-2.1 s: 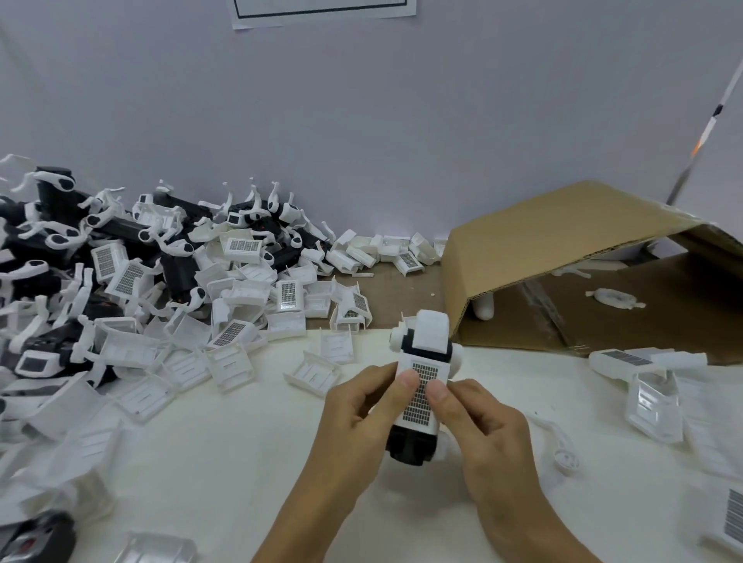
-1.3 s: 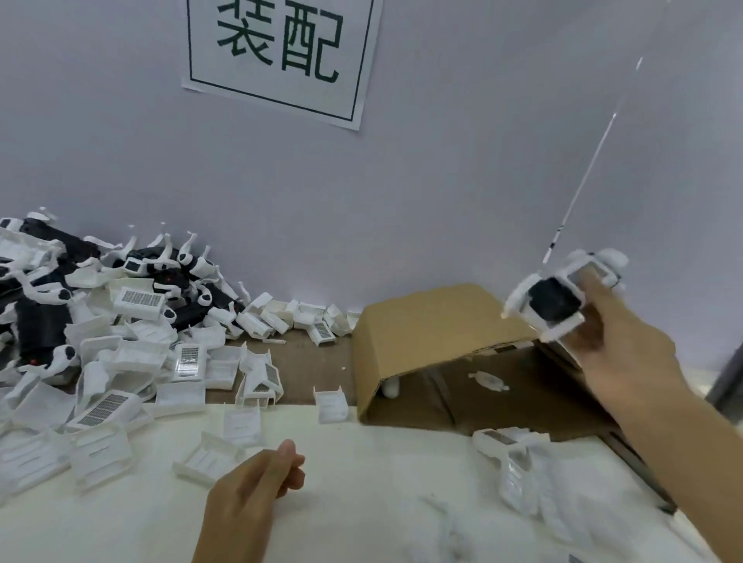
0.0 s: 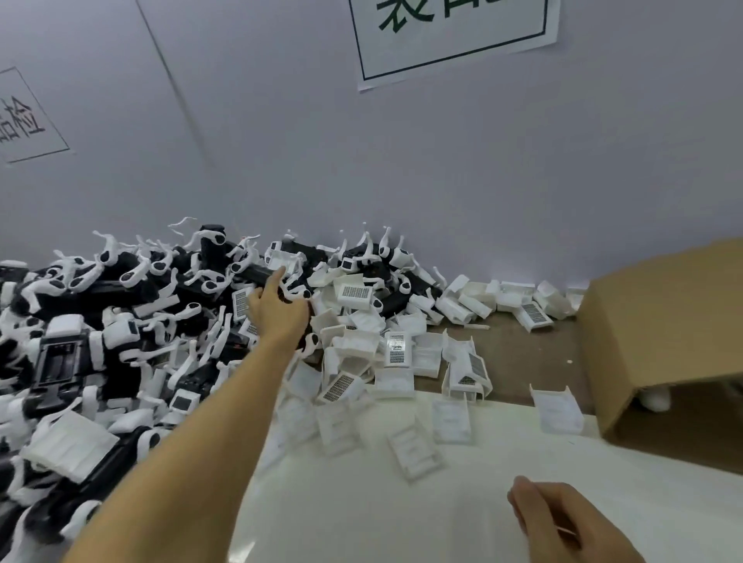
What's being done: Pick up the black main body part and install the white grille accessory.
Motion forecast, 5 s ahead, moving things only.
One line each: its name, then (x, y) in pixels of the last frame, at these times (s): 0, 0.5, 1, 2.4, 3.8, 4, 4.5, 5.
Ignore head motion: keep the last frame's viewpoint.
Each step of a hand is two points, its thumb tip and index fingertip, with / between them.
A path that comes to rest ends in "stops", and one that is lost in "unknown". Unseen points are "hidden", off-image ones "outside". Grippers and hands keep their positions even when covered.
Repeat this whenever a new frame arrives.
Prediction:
black robot dog body with white legs: (290, 309) (389, 318) (473, 478) (510, 484) (424, 438) (460, 458) (457, 451) (457, 449)
left hand: (297, 307)/(281, 274) (350, 300)/(349, 300) (459, 455)/(499, 463) (521, 505)/(526, 466) (409, 428)/(444, 423) (439, 439)/(494, 449) stops
right hand: (513, 493)/(512, 526) (501, 464)/(506, 479) (513, 477)/(497, 524) (474, 499)/(522, 445) (491, 495)/(485, 440) (423, 554)/(440, 484) (441, 523)/(461, 496) (445, 525)/(469, 511)

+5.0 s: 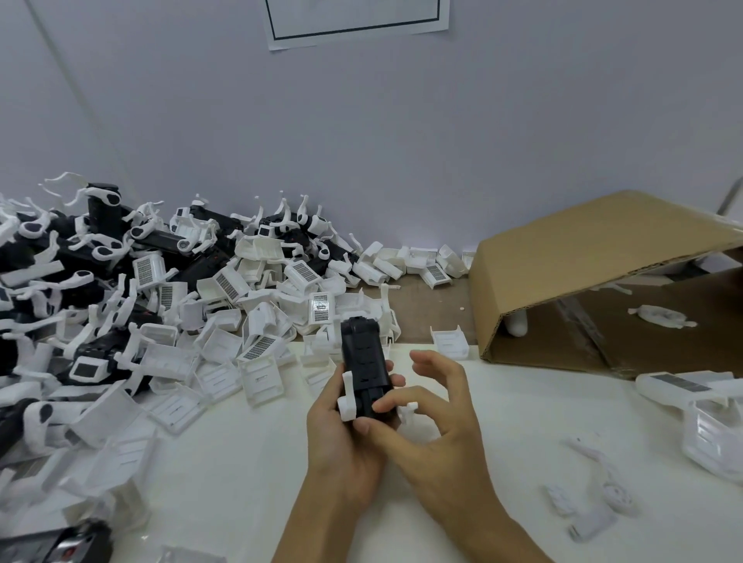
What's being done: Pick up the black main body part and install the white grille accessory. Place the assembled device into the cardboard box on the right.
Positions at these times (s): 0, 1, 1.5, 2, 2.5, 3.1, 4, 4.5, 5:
black robot dog body with white legs: (367, 369) (371, 368) (385, 374) (398, 368) (408, 360) (396, 369) (400, 376) (416, 382) (421, 370)
white grille cover: (262, 381) (262, 381) (262, 381) (302, 382) (357, 348) (367, 359) (384, 375) (414, 382) (420, 368)
left hand: (354, 362)/(398, 367) (361, 365)/(401, 370) (366, 341)/(379, 345) (316, 389)/(301, 390) (358, 373)/(342, 315) (400, 364)/(353, 353) (409, 374)/(401, 358) (411, 370)/(417, 358) (417, 368)/(425, 346)
right hand: (358, 430)/(376, 412) (358, 431)/(375, 417) (389, 387)/(390, 362) (404, 382)/(402, 362) (412, 375)/(418, 353) (401, 376)/(399, 348) (413, 374)/(398, 368) (421, 364)/(400, 360) (425, 360)/(417, 360)

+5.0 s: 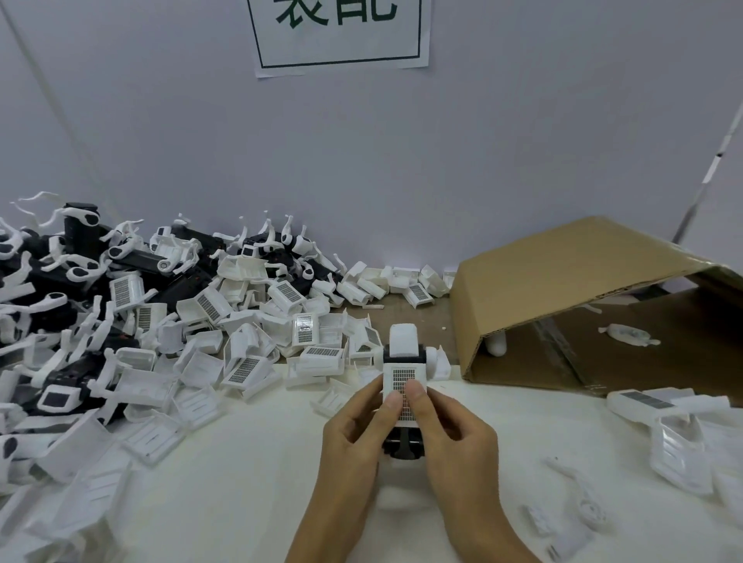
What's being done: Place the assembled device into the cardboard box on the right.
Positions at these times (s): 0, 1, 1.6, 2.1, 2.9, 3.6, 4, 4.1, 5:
black robot dog body with white legs: (404, 395) outside hidden hidden hidden hidden hidden hidden hidden
black robot dog body with white legs: hidden hidden hidden (108, 339) (355, 401) (334, 394) (347, 394) (360, 401) (375, 408)
left hand: (401, 392)/(408, 369) (375, 399)/(388, 400) (271, 354)/(276, 343) (96, 316)/(96, 290) (369, 411)/(356, 399) (346, 392)/(348, 386) (358, 407)/(360, 386) (370, 422)/(364, 378) (368, 423)/(344, 404)
right hand: (408, 384)/(400, 383) (476, 364)/(465, 378) (373, 408)/(371, 435) (374, 415)/(374, 446) (350, 439)/(351, 377) (323, 443)/(325, 408) (357, 441)/(362, 371) (355, 435)/(365, 364) (386, 377)/(373, 374)

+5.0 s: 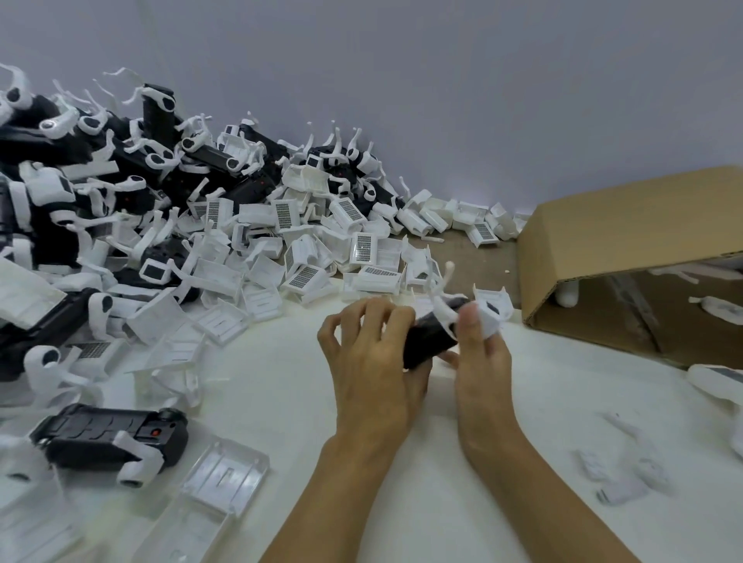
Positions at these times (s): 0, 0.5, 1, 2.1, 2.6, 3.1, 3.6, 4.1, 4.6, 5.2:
black robot dog body with white legs: (439, 330) (377, 303) (387, 306) (387, 304) (433, 310) (486, 305) (480, 304) (457, 310) (440, 320) (436, 321)
white grille cover: hidden hidden hidden hidden hidden hidden (384, 326) (380, 318) (416, 315) (411, 318)
left hand: (425, 345)/(407, 321) (374, 293)/(394, 286) (371, 309)/(409, 296) (374, 312)/(410, 301) (394, 292)/(402, 275) (442, 344)/(449, 309) (357, 298)/(374, 295) (408, 318)/(387, 280) (430, 308)/(424, 285) (439, 312)/(437, 304)
right hand: (465, 297)/(440, 298) (444, 301)/(412, 304) (371, 362)/(386, 341) (375, 357)/(389, 342) (419, 312)/(420, 301) (507, 294)/(476, 283) (490, 292)/(464, 290) (472, 297)/(441, 313) (450, 301)/(426, 315) (435, 304)/(416, 318)

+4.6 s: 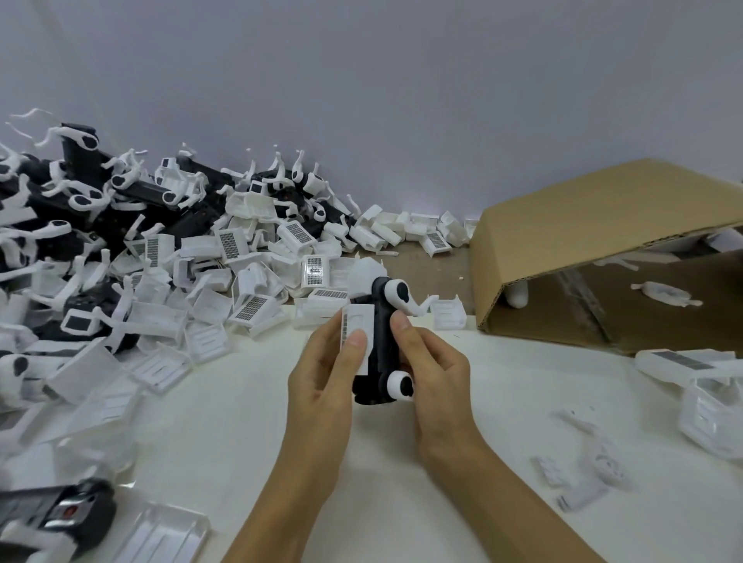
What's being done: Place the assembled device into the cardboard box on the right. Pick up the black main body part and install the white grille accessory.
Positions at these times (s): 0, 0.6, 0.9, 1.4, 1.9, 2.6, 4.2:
black robot dog body with white legs: (378, 341) (370, 345) (374, 345) (375, 349) (374, 346) (370, 350) outside
white grille cover: (356, 338) (351, 343) (372, 366) (374, 354) (374, 350) (373, 354) hidden
left hand: (368, 330)/(365, 305) (378, 333)/(380, 324) (420, 370)/(377, 322) (385, 342)/(389, 327) (367, 331)/(372, 318) (371, 340)/(374, 320) (351, 345)/(357, 350)
right hand: (391, 319)/(373, 335) (374, 325)/(360, 341) (381, 326)/(358, 335) (378, 316)/(358, 337) (388, 325)/(358, 339) (379, 317)/(361, 354) (559, 270)/(537, 281)

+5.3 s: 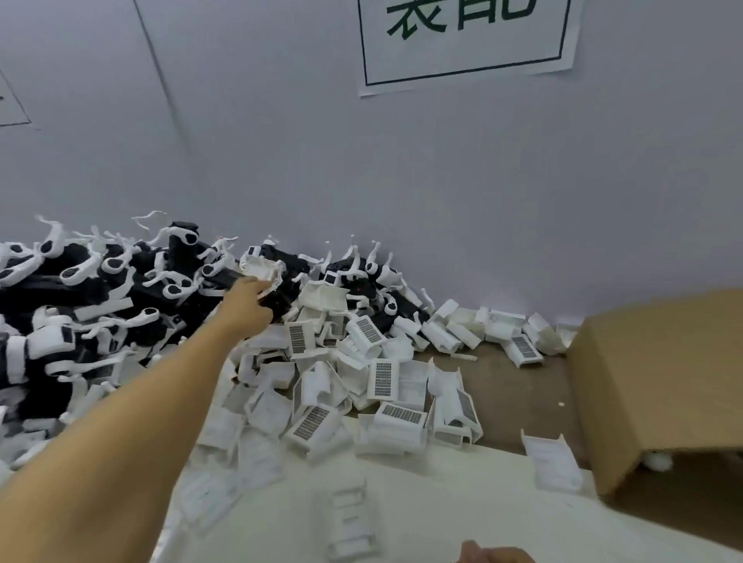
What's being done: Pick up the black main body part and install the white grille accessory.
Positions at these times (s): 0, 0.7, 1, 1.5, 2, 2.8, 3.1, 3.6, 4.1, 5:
black robot dog body with white legs: hidden (542, 530) outside outside outside outside (457, 555) outside outside (482, 535)

